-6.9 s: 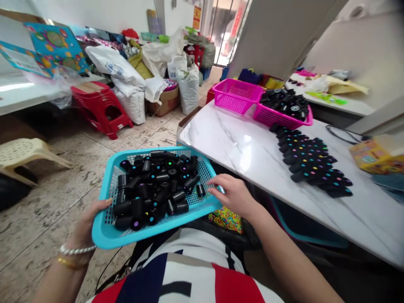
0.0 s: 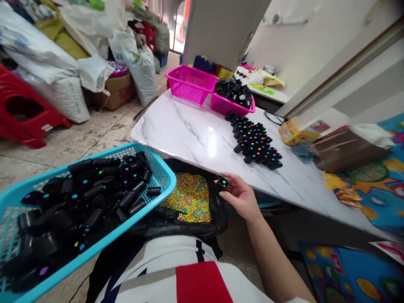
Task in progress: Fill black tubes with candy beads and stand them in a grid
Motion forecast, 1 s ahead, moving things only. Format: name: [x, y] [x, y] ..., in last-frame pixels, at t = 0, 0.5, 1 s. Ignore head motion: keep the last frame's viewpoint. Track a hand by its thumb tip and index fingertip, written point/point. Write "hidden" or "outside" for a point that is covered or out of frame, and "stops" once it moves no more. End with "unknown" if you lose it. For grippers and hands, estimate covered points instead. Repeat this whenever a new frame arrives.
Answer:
black tube with a blue bead: [223, 183] [258, 163] [243, 160]
right hand: [221, 193]/[222, 177] [254, 166]/[261, 162] [186, 186]/[181, 183]

